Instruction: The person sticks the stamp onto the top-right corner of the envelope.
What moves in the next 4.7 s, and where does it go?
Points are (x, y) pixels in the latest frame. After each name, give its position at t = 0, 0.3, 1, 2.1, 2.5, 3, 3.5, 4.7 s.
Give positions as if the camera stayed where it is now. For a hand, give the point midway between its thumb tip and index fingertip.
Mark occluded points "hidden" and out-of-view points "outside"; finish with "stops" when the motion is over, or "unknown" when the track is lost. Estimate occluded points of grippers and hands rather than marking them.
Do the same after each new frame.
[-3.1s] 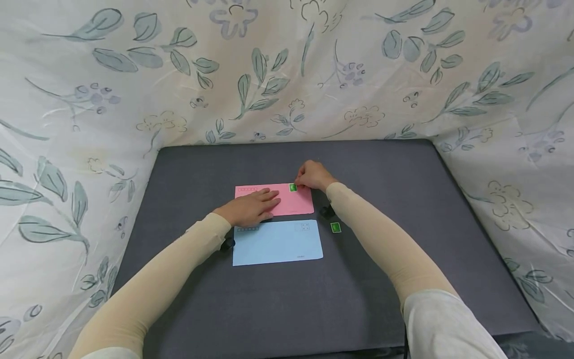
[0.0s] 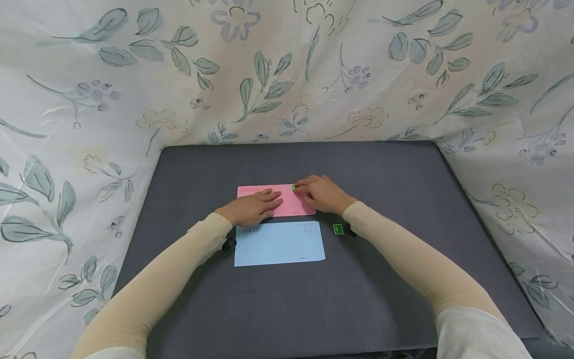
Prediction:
left hand: (280, 208) (281, 209) (280, 210) (267, 219) (258, 241) (256, 258) stops
right hand: (300, 193) (300, 194) (306, 188) (329, 195) (340, 200) (344, 216) (342, 227) (343, 227)

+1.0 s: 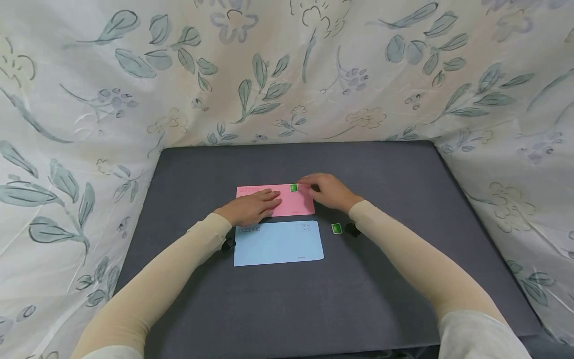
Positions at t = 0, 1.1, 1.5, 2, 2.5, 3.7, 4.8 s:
left hand: (279, 208) (266, 218) (257, 239) (255, 256) stops
right hand: (305, 187) (327, 193) (338, 199) (341, 215) (339, 225) stops

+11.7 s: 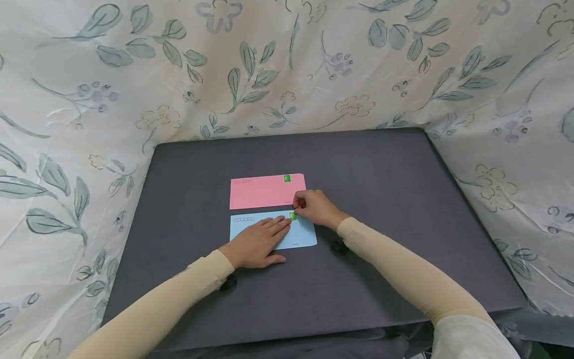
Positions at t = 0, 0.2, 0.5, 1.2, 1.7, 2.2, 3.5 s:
right hand: (297, 211) (298, 212) (297, 211) (302, 223) (304, 222) stops

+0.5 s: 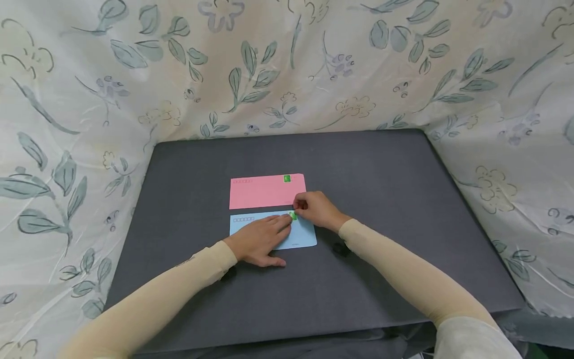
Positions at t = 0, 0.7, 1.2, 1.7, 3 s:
right hand: (297, 211) (302, 224) (304, 222) stops

